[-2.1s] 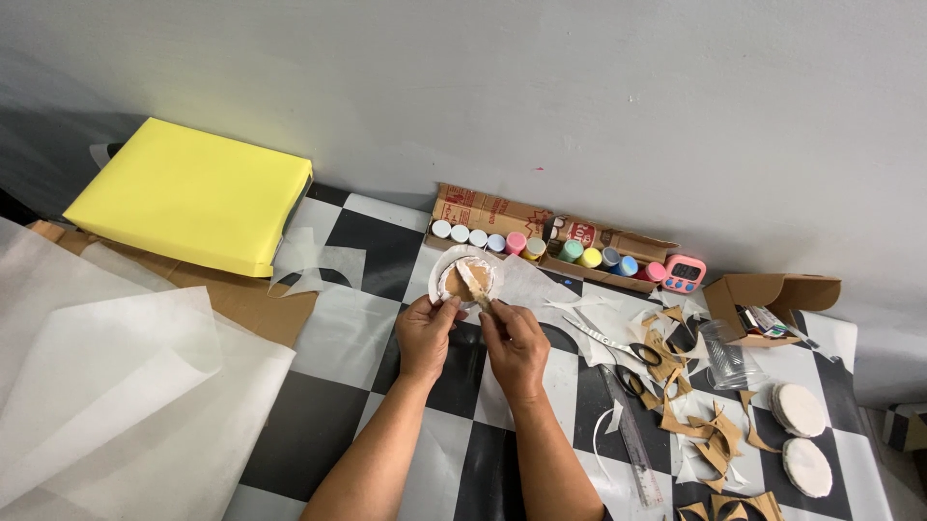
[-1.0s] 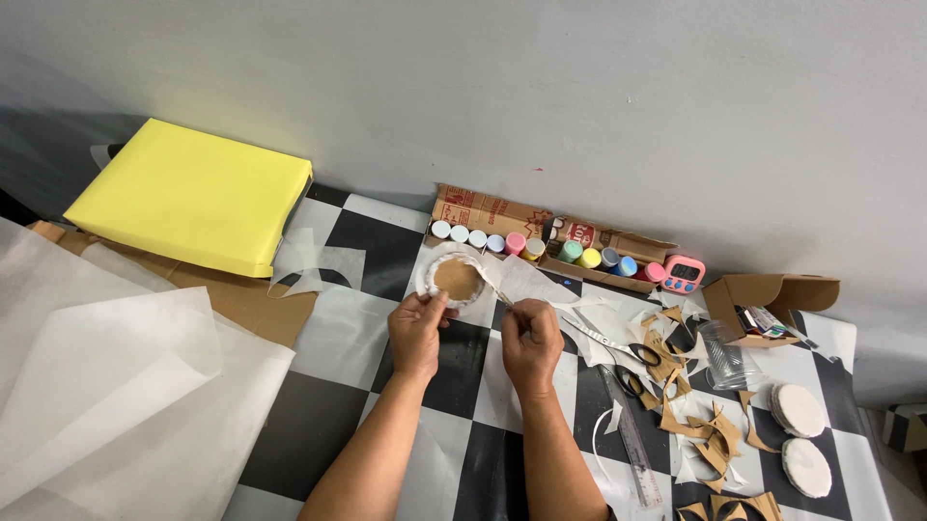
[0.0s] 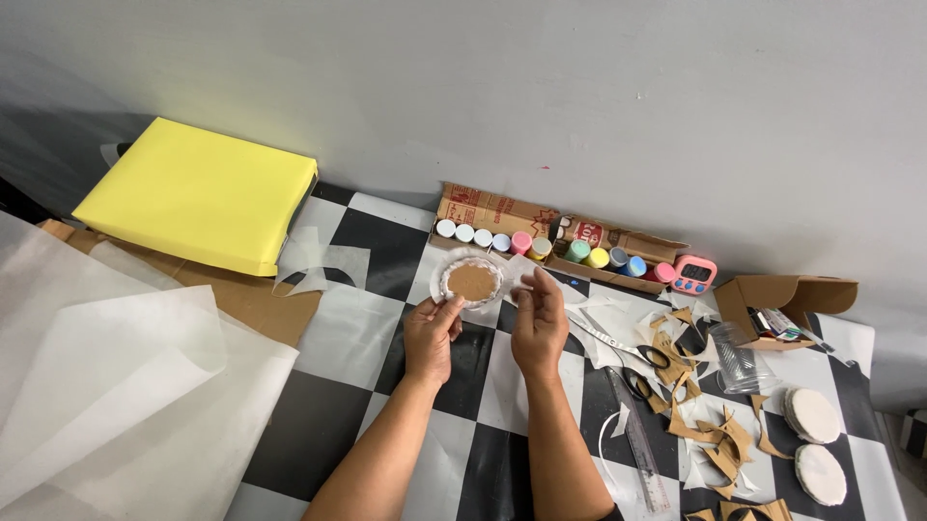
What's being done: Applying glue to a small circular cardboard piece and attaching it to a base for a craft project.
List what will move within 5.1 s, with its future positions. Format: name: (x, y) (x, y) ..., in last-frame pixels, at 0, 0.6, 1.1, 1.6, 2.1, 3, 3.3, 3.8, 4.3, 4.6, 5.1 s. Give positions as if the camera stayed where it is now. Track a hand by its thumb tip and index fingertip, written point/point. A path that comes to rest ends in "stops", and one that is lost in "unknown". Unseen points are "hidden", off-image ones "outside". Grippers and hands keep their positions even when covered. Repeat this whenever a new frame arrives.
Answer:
cardboard disc with white paper rim: (471, 282) (469, 281) (478, 286) (483, 290) (477, 286) (491, 294) (475, 291) (475, 291) (482, 297) (485, 299) (474, 288)
left hand: (461, 297)/(460, 303) (473, 301)/(466, 305) (482, 305)/(473, 311) (488, 306)/(478, 311) (481, 306)/(472, 312) (497, 316)/(488, 306) (492, 311)/(482, 308) (491, 311)/(479, 308) (494, 315)/(487, 306) (499, 318)/(492, 307) (485, 310)/(475, 310)
right hand: (527, 293)/(538, 269) (500, 304)/(495, 301) (498, 305)/(498, 310) (500, 307)/(505, 313) (505, 310)/(503, 315) (509, 308)/(512, 317) (505, 312)/(500, 318) stops

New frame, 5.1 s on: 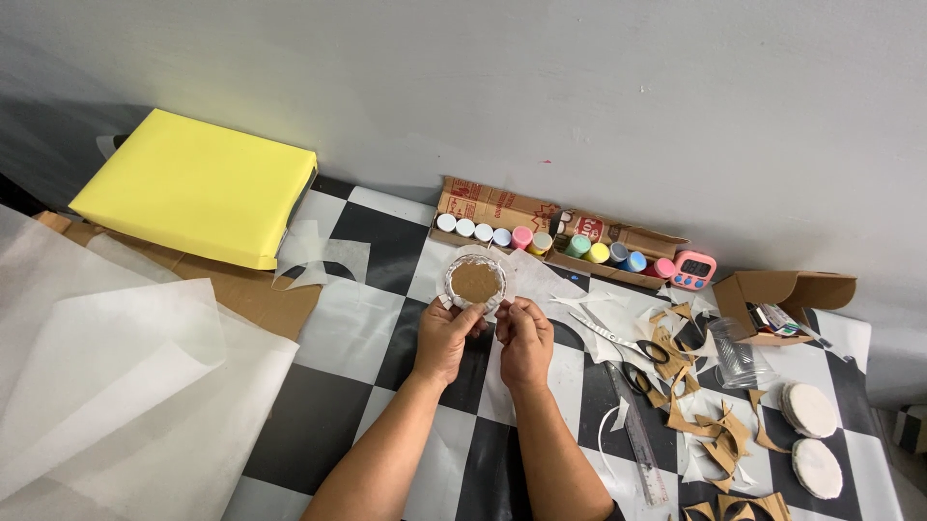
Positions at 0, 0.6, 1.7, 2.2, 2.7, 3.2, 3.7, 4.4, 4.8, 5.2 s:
cardboard disc with white paper rim: (475, 282) (483, 289) (478, 281) (484, 287) (473, 288) (468, 282) (485, 295) (492, 306) (465, 285) (468, 285)
left hand: (486, 304)/(477, 304) (491, 308)/(486, 301) (490, 303)/(485, 311) (492, 312)/(486, 318) (487, 298)/(479, 304) (477, 302)/(476, 286) (475, 316)/(473, 314) (497, 307)/(497, 303) (460, 288)/(460, 276) (465, 289)/(463, 275)
right hand: (513, 306)/(505, 307) (512, 300)/(506, 304) (510, 302)/(504, 296) (510, 301)/(506, 304) (505, 304)/(502, 309) (506, 307)/(501, 299) (517, 307)/(520, 277) (505, 310)/(530, 271) (481, 318)/(490, 305) (481, 308)/(488, 306)

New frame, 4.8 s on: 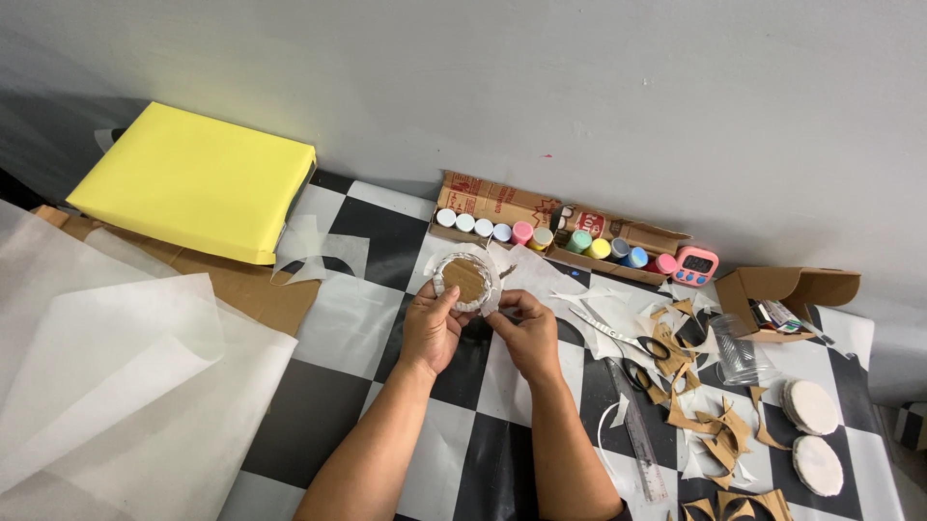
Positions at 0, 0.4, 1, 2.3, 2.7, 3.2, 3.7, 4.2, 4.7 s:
cardboard disc with white paper rim: (465, 281) (468, 281) (463, 280) (468, 283) (463, 282) (475, 286) (463, 281) (468, 284) (482, 291)
left hand: (460, 284)/(460, 272) (464, 285)/(463, 271) (461, 283)/(460, 269) (468, 280)/(469, 271) (460, 285)/(458, 269) (476, 288)/(473, 284) (460, 285)/(460, 275) (469, 287)/(467, 276) (478, 295)/(473, 309)
right hand: (480, 315)/(490, 301) (481, 304)/(488, 302) (484, 301)/(481, 295) (489, 301)/(485, 302) (490, 300)/(485, 301) (496, 298)/(493, 307) (506, 302)/(489, 303) (496, 296)/(491, 300) (505, 298)/(500, 304)

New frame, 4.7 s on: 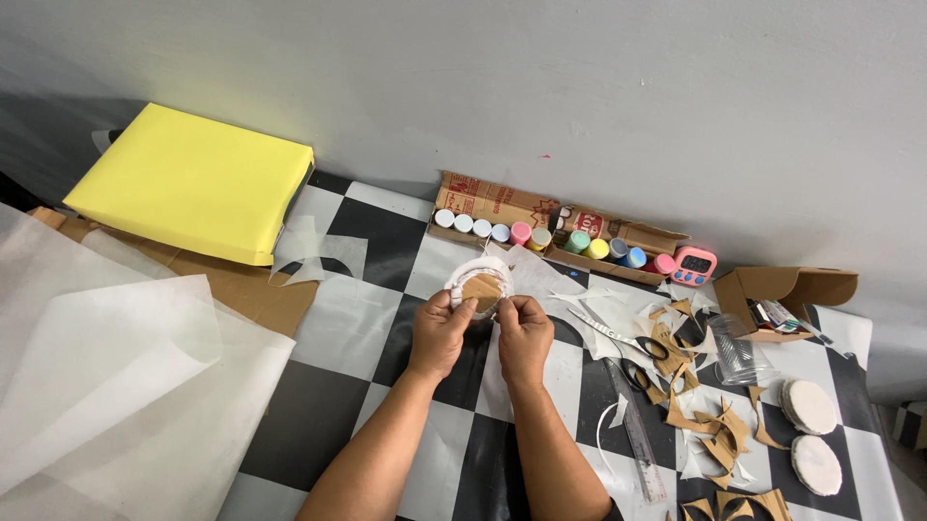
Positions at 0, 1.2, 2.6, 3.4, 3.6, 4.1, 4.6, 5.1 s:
cardboard disc with white paper rim: (481, 292) (481, 293) (475, 285) (461, 282) (461, 284) (470, 290) (476, 288) (464, 285)
left hand: (477, 297)/(472, 310) (477, 300)/(474, 304) (480, 298)/(477, 282) (464, 287)/(463, 277) (460, 289)/(458, 278) (475, 288)/(473, 283) (482, 293)/(483, 293) (473, 288)/(471, 287)
right hand: (504, 299)/(499, 305) (507, 298)/(501, 304) (486, 318)/(497, 276) (495, 318)/(496, 275) (505, 311)/(501, 282) (505, 311)/(498, 293) (491, 312)/(499, 279) (497, 318)/(498, 273)

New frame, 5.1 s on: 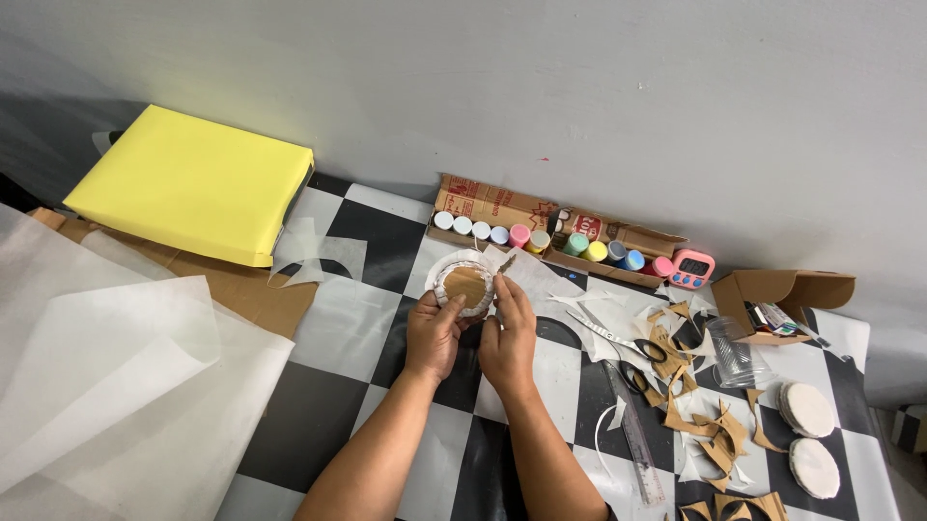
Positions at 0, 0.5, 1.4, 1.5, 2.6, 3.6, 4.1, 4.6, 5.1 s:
cardboard disc with white paper rim: (463, 287) (479, 296) (521, 331) (530, 343) (552, 364) (546, 374) (547, 374) (551, 373) (567, 373)
left hand: (472, 289)/(470, 289) (485, 300)/(479, 303) (499, 336)/(503, 337) (507, 346)/(509, 346) (517, 364)/(522, 355) (520, 370)/(514, 340) (524, 367)/(524, 364) (531, 376)/(530, 371) (538, 389)/(544, 372)
right hand: (496, 320)/(497, 274) (500, 298)/(494, 297) (553, 346)/(540, 337) (533, 365)/(532, 361) (560, 386)/(559, 371) (554, 393)/(557, 378) (555, 393)/(557, 377) (559, 391)/(561, 376) (571, 390)/(572, 377)

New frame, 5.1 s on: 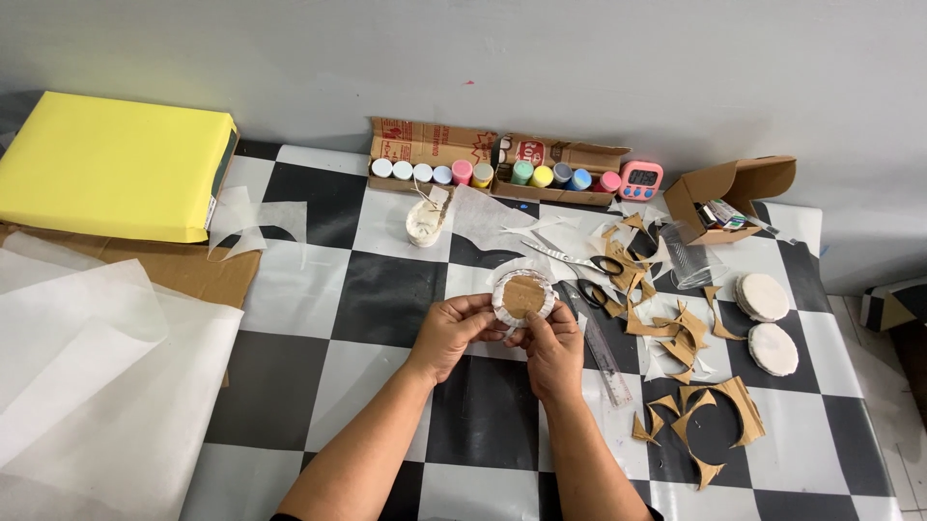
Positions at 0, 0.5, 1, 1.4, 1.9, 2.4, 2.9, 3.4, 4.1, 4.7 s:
cardboard disc with white paper rim: (523, 297) (513, 297) (511, 297) (511, 298) (508, 298) (504, 302) (510, 307) (504, 310) (497, 301) (501, 312)
left hand: (496, 316)/(500, 299) (490, 310)/(491, 294) (486, 306)/(486, 293) (484, 304)/(485, 294) (485, 305)/(487, 295) (482, 303)/(484, 293) (487, 311)/(490, 300) (480, 296)/(487, 299) (469, 292)/(475, 296) (477, 295)/(484, 300)
right hand: (530, 313)/(530, 300) (518, 317)/(521, 303) (512, 320)/(519, 306) (512, 320)/(519, 306) (510, 323)/(515, 308) (533, 313)/(530, 305) (538, 312)/(533, 315) (532, 313)/(528, 318) (554, 307)/(533, 298) (527, 312)/(523, 306)

